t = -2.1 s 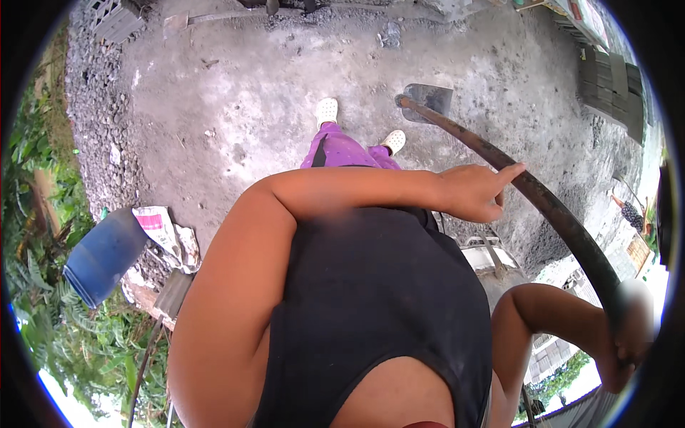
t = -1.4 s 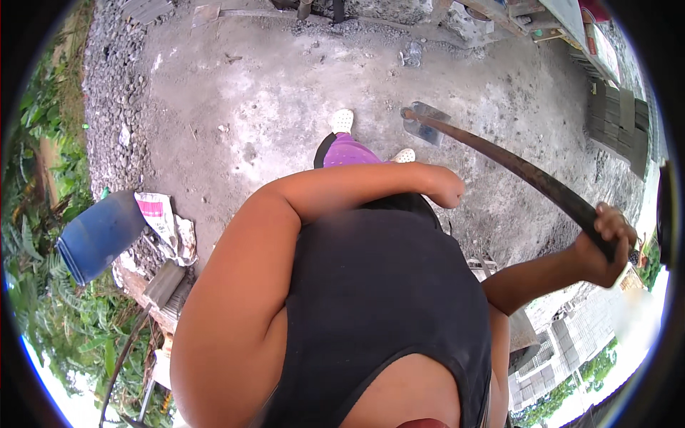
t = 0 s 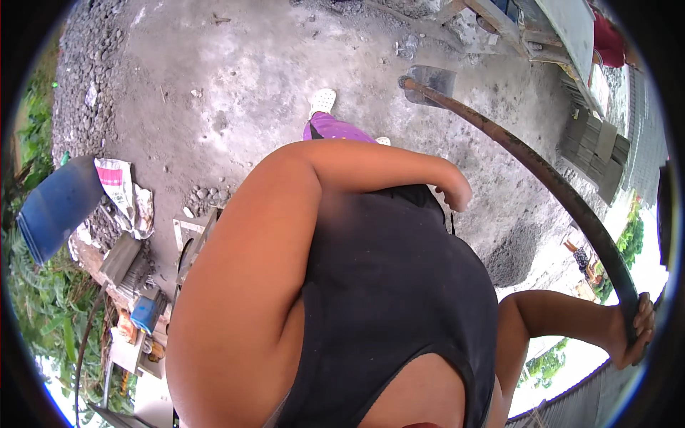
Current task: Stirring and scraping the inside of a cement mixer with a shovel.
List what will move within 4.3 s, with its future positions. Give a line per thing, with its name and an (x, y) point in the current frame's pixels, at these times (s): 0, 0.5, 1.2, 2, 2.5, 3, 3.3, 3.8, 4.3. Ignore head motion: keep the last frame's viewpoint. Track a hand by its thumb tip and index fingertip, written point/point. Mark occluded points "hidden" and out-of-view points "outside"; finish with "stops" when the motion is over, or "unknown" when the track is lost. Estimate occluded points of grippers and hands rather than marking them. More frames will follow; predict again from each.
long shovel with rusty pipe handle: (498, 133) (440, 62) (446, 66) (486, 103) (427, 48) (479, 109) (539, 200) (505, 235) (504, 224)
left hand: (451, 203)/(447, 200) (443, 198)/(437, 194) (415, 89)/(407, 62) (510, 146)/(511, 115) (310, 77)/(320, 70) (259, 104)/(264, 102) (247, 81)/(251, 80) (314, 71)/(316, 68) (360, 49)/(360, 47)

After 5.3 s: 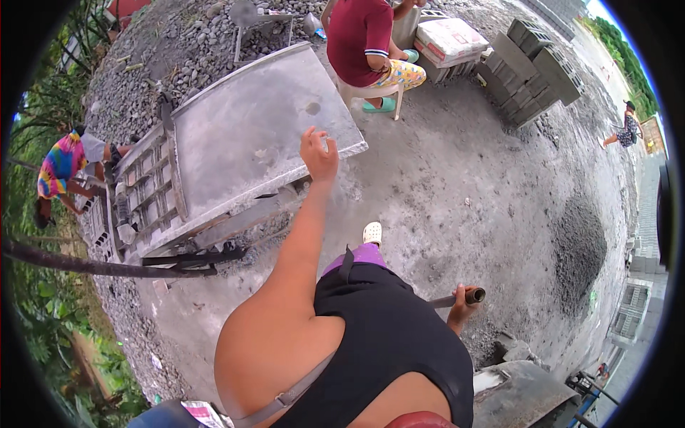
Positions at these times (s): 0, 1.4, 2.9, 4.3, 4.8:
long shovel with rusty pipe handle: (444, 302) (512, 166) (490, 121) (459, 135) (458, 142)
left hand: (328, 138)/(324, 133) (318, 143)/(318, 135) (333, 126)/(325, 128) (500, 142)/(477, 112) (437, 184)/(425, 172)
right hand: (462, 283)/(464, 287) (639, 220)/(626, 206) (532, 105)/(529, 107) (570, 51)/(561, 53) (495, 93)/(498, 97)

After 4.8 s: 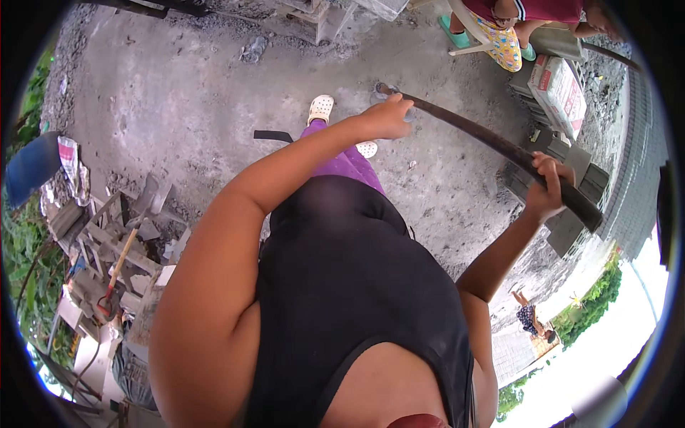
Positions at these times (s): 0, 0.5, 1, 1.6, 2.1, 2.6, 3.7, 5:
long shovel with rusty pipe handle: (471, 128) (489, 189) (528, 178) (479, 147) (490, 218) (522, 233) (536, 193) (513, 154)
left hand: (404, 125)/(410, 103) (503, 267)/(532, 259) (506, 199)/(508, 182) (386, 131)/(387, 121) (430, 144)/(444, 127) (499, 265)/(524, 231) (505, 236)/(513, 222) (492, 170)/(490, 130)

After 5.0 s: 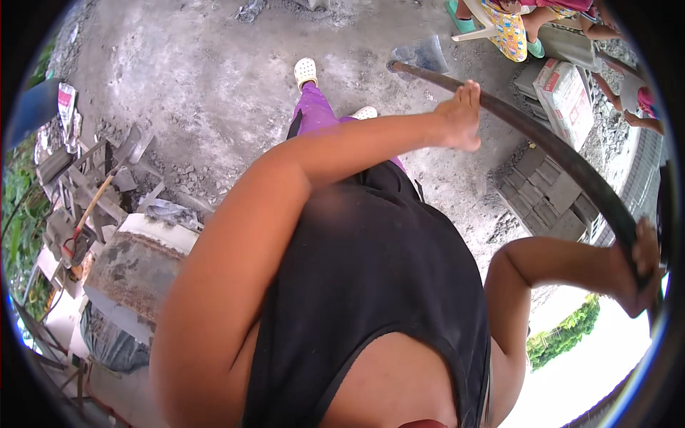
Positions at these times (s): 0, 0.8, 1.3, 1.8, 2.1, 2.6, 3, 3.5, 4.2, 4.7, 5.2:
long shovel with rusty pipe handle: (498, 107) (427, 134) (389, 150) (303, 175) (268, 176) (210, 139) (211, 129) (212, 155) (226, 188) stops
left hand: (473, 135)/(475, 89) (377, 120)/(383, 120) (312, 109)/(322, 105) (271, 210)/(286, 213) (236, 215)/(246, 217) (176, 175)/(173, 181) (156, 196)/(158, 193) (176, 192)/(179, 194) (185, 214)/(188, 214) (182, 201)/(188, 209) (187, 206)/(190, 215)

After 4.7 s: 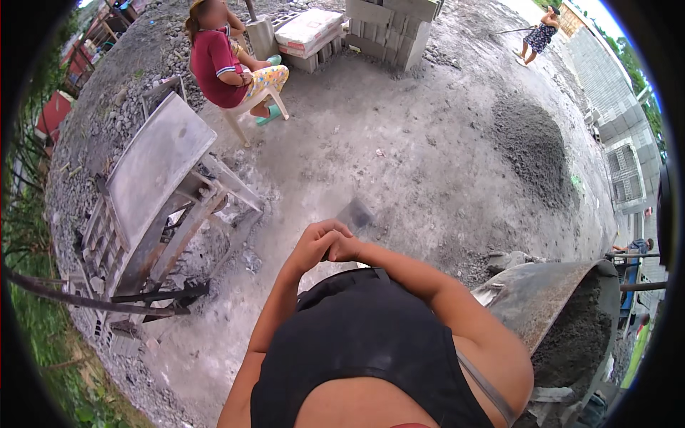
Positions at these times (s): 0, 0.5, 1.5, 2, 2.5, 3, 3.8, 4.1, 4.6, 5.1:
long shovel with rusty pipe handle: (349, 220) (353, 222) (340, 221) (353, 224) (351, 226) (348, 240) (337, 237) (336, 236) (339, 247) (346, 224)
left hand: (335, 234)/(347, 236) (343, 236)/(354, 238) (350, 236)/(360, 238) (349, 238)/(360, 239) (350, 240)/(361, 240) (355, 236)/(364, 236) (359, 240)/(366, 238) (354, 238)/(362, 237) (345, 232)/(355, 231) (357, 238)/(370, 224)
right hand: (323, 256)/(318, 246) (327, 257)/(319, 244) (350, 246)/(346, 231) (498, 155)/(509, 117) (513, 129)/(523, 122) (457, 117)/(459, 123) (405, 152)/(416, 168) (395, 184)/(404, 196) (350, 202)/(350, 214) (311, 256)/(321, 256)

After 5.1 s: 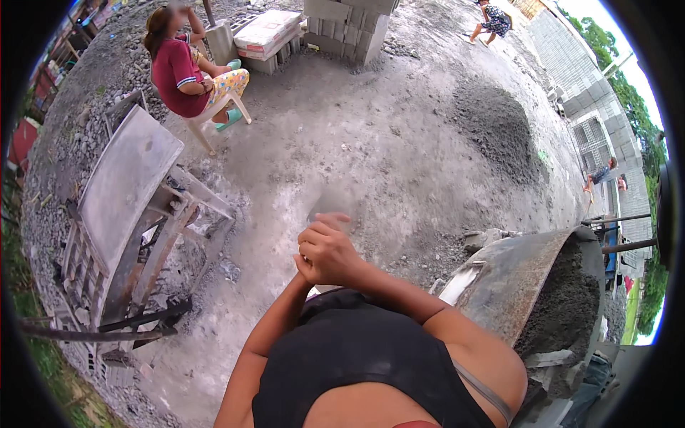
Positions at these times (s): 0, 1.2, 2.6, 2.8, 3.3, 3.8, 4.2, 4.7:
long shovel with rusty pipe handle: (324, 219) (266, 293) (258, 285) (257, 274) (294, 287) (302, 309) (312, 354) (314, 365)
left hand: (337, 232)/(347, 217) (254, 309)/(258, 290) (226, 304)/(227, 291) (241, 280)/(239, 269) (285, 271)/(279, 260) (282, 316)/(285, 299) (291, 357)/(298, 345) (328, 376)/(340, 370)
right hand: (294, 255)/(304, 254) (232, 349)/(237, 346) (233, 335)/(230, 332) (240, 315)/(237, 312) (283, 306)/(280, 305) (270, 305)/(265, 312) (324, 322)/(297, 326) (352, 359)/(338, 354)

